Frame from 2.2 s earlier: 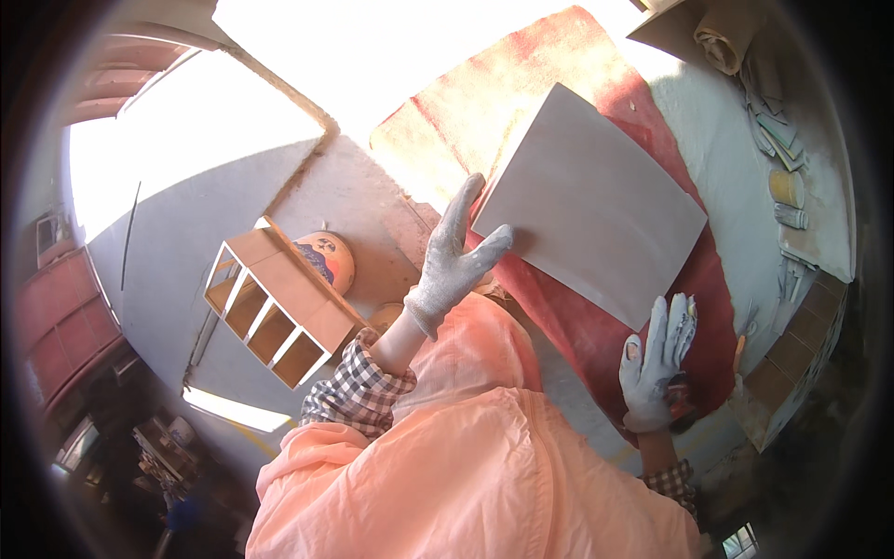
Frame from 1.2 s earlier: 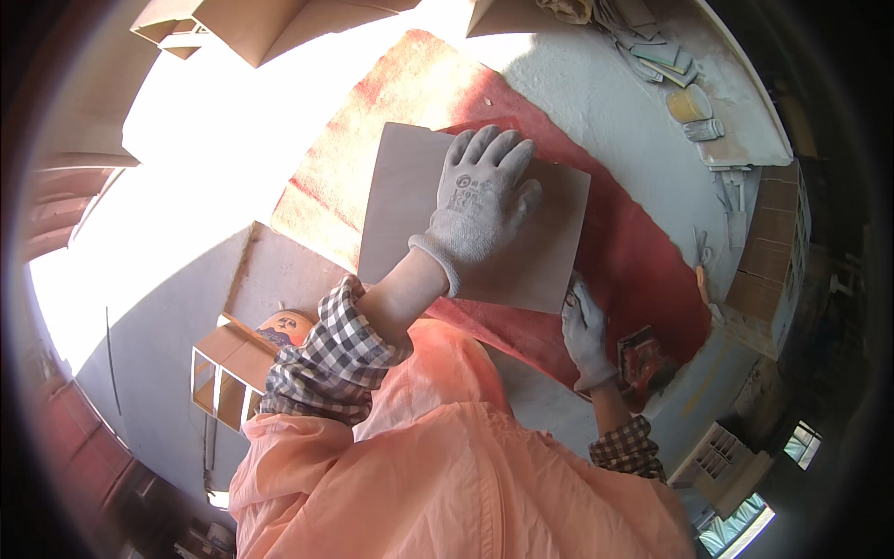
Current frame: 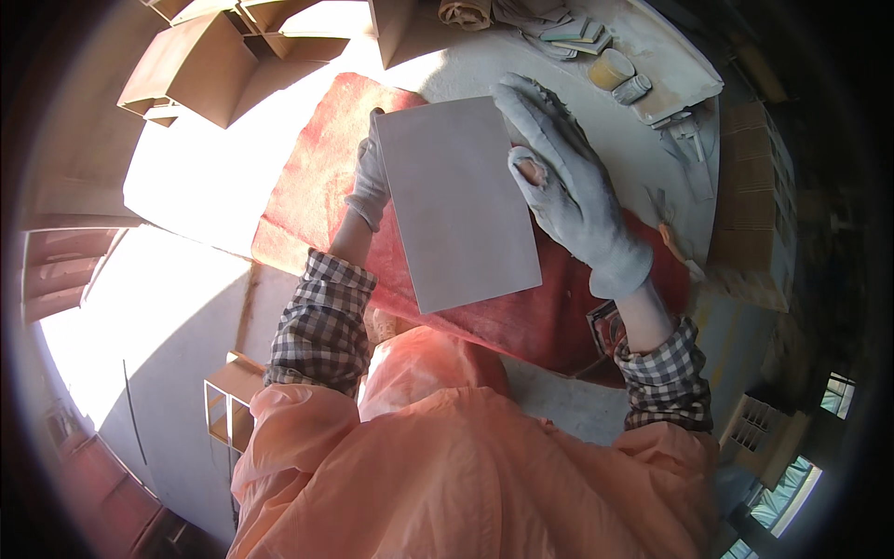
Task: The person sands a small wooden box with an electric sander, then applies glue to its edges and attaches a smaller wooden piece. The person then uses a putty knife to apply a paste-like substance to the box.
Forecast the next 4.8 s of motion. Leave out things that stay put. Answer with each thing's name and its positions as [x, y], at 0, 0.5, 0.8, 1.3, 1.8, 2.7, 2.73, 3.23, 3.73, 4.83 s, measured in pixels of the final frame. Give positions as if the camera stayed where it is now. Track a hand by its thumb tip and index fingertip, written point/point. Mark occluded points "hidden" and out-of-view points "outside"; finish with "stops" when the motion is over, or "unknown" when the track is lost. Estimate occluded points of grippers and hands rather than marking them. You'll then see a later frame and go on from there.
grey wooden box with two openings: [458, 204] [470, 200] [469, 204] [459, 212] [442, 219] [422, 208] [423, 209] [397, 215] [327, 245] [364, 234]
left hand: [389, 130]/[404, 124] [404, 131]/[396, 122] [384, 115]/[410, 123] [381, 122]/[408, 127] [364, 121]/[401, 128] [360, 123]/[389, 126] [361, 123]/[390, 125] [331, 143]/[348, 130] [253, 188]/[280, 195] [290, 213]/[295, 195]
right hand: [502, 171]/[496, 100] [456, 345]/[421, 308] [512, 375]/[495, 345] [527, 120]/[482, 115] [486, 172]/[465, 117] [535, 338]/[531, 310] [532, 334]/[530, 303] [460, 277]/[466, 241] [405, 310]/[410, 249] [399, 250]/[405, 222]

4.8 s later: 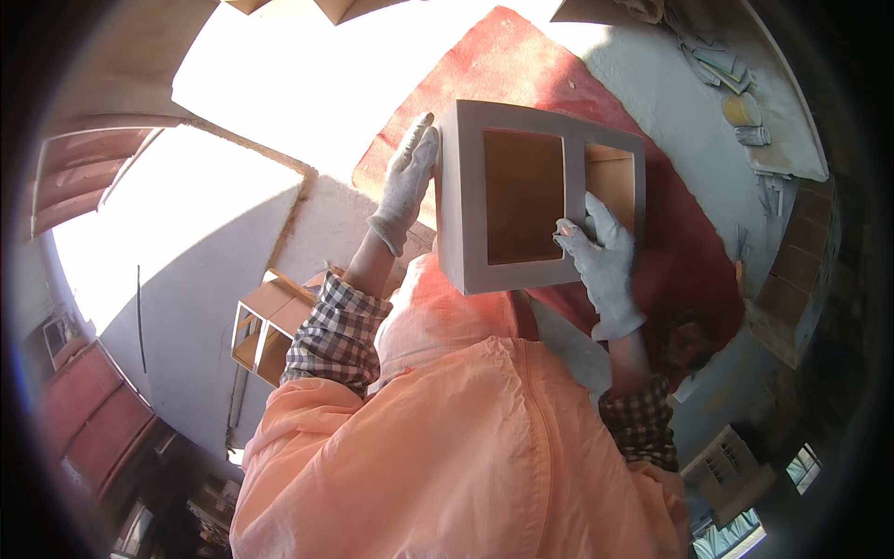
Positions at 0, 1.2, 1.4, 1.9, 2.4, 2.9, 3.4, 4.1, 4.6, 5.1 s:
grey wooden box with two openings: [534, 198] [611, 190] [599, 212] [599, 202] stops
small white glue bottle: hidden hidden hidden hidden hidden hidden [791, 195] [793, 185] [700, 273] [697, 263]
grey work glove: hidden hidden hidden hidden [589, 317] [671, 276] [696, 293] stops
left hand: [431, 143]/[429, 121] [539, 209]/[552, 235] [541, 244]/[563, 269] [544, 291]/[538, 297] [647, 242]/[633, 226] [728, 246]/[718, 225] [664, 201]/[658, 187] [665, 204]/[658, 191] [683, 288]/[694, 257] [697, 275]/[696, 255]
right hand: [559, 225]/[565, 196] [653, 260]/[651, 235] [646, 247]/[650, 220] [696, 262]/[678, 244] [636, 317]/[617, 294] [675, 356]/[672, 341] [763, 219]/[768, 216] [784, 180]/[787, 177] [704, 287]/[710, 273] [762, 208]/[764, 207]

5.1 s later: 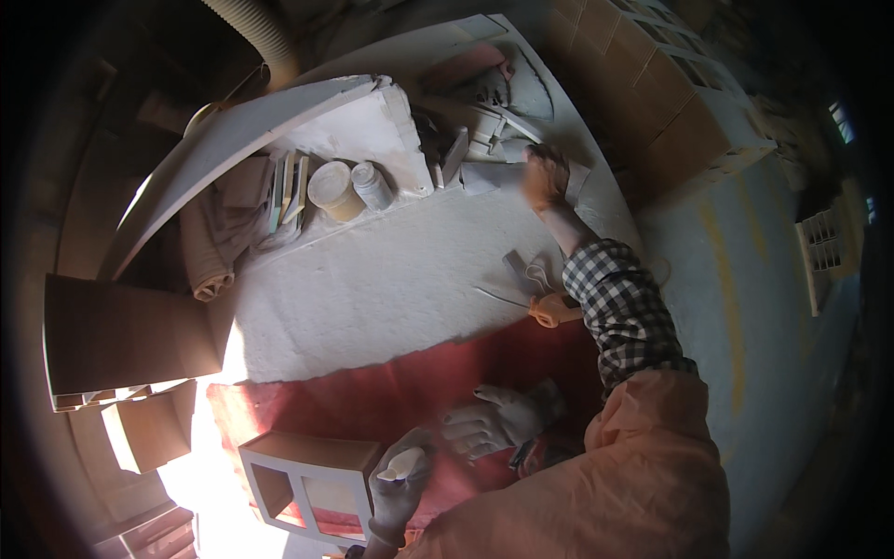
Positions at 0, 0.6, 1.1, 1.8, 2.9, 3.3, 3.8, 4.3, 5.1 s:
small white glue bottle: [404, 464] [398, 473] [381, 516] [419, 527] [419, 467] [413, 463] [411, 467] stops
sandpaper sheet: [566, 176] [563, 170] [473, 287] [413, 404] stops
left hand: [429, 459]/[420, 435] [421, 469]/[415, 442] [402, 513]/[393, 487] outside/[387, 517] [342, 521]/[343, 510] [342, 521]/[343, 510] [343, 520]/[344, 510] [344, 520]/[344, 510] [341, 526]/[343, 515]
right hand: [524, 166]/[524, 160] [595, 179]/[588, 176] [517, 285]/[515, 292] [425, 536]/[419, 513] [429, 473]/[426, 456] [427, 463]/[416, 453] [423, 467]/[414, 455] [423, 470]/[413, 457] [421, 478]/[415, 461]

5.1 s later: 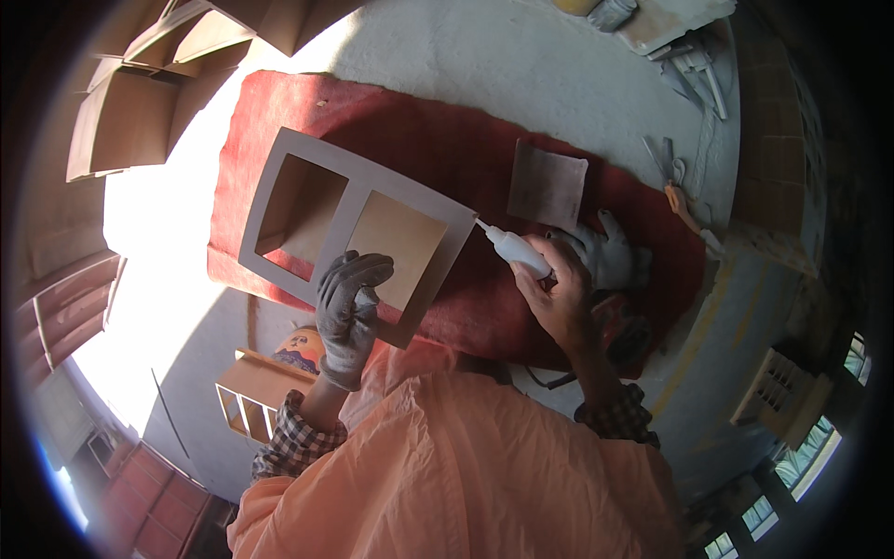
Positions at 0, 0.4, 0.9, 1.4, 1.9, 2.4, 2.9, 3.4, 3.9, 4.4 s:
small white glue bottle: [518, 252] [422, 300] [306, 174] [323, 172] [327, 168] [317, 179] [326, 167] [332, 160] stops
sandpaper sheet: [546, 186] [546, 186] [537, 179] [527, 204] [495, 214] [532, 197] [496, 250] [531, 228] [525, 243] [496, 246]
left hand: [381, 288]/[388, 274] [441, 352]/[458, 331] [327, 193]/[337, 172] [349, 190]/[358, 171] [349, 191]/[360, 169] [341, 196]/[347, 181] [345, 191]/[355, 171] [354, 179]/[369, 162] stops
right hand: [514, 267]/[524, 243] [444, 328]/[441, 269] [512, 195]/[521, 165] [494, 235]/[474, 202] [507, 234]/[492, 219] [501, 241]/[477, 213] [489, 268]/[463, 233] [511, 250]/[504, 197] [499, 255]/[504, 206] [465, 256]/[465, 217]

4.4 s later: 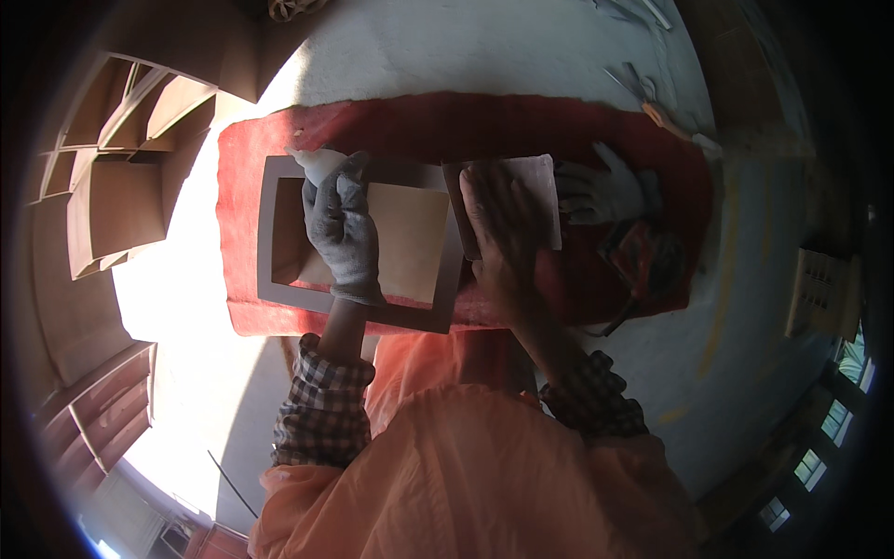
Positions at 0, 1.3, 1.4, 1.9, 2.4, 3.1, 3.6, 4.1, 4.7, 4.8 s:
small white glue bottle: [323, 165] [320, 171] [319, 169] [316, 174] [317, 179] [483, 260] [528, 206] stops
sandpaper sheet: [503, 205] [522, 177] [507, 182] [535, 131] [528, 148] stops
left hand: [350, 178]/[357, 160] [346, 185]/[355, 167] [346, 185]/[355, 167] [341, 192]/[347, 171] [341, 200]/[341, 178] [505, 308]/[511, 280] [477, 307]/[481, 290] [477, 302]/[480, 286] unknown
right hand: [476, 225]/[464, 184] [508, 201]/[482, 171] [498, 202]/[472, 175] [519, 165]/[488, 124] [510, 199]/[475, 180] [498, 277]/[485, 220] [534, 221]/[531, 195] [533, 215]/[530, 191] stops

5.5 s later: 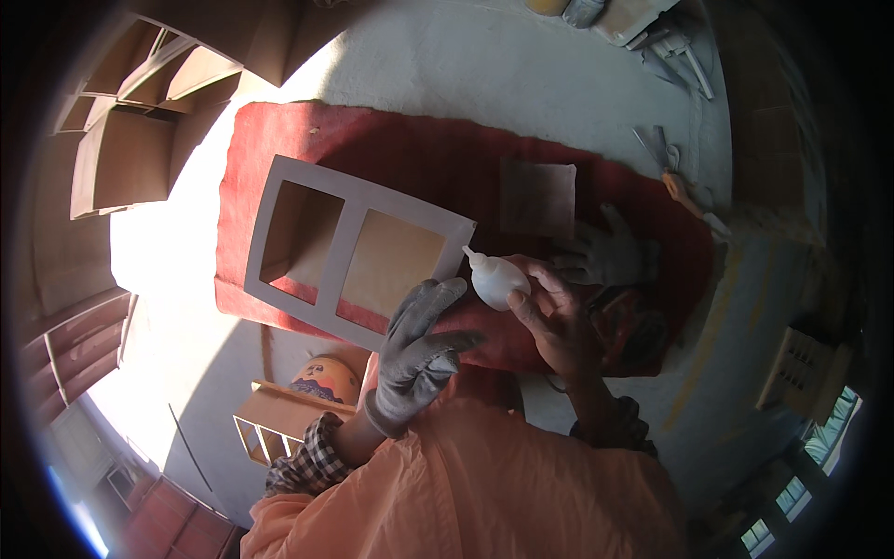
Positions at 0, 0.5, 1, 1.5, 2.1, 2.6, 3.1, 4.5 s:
small white glue bottle: [497, 279] [337, 229] [319, 189] [329, 187] [336, 185] stops
sandpaper sheet: [538, 198] [541, 201] [499, 278] [528, 229] [538, 206] [545, 204] [521, 212] [546, 202]
left hand: [463, 363]/[471, 335] [370, 263]/[380, 234] [340, 213]/[352, 191] [351, 214]/[359, 191] [363, 212]/[373, 191] stops
right hand: [504, 297]/[500, 262] [504, 230]/[512, 186] [452, 279]/[478, 238] [478, 262]/[466, 222] [492, 255]/[477, 220] [503, 246]/[489, 212] [494, 255]/[478, 218] [495, 256]/[484, 220]

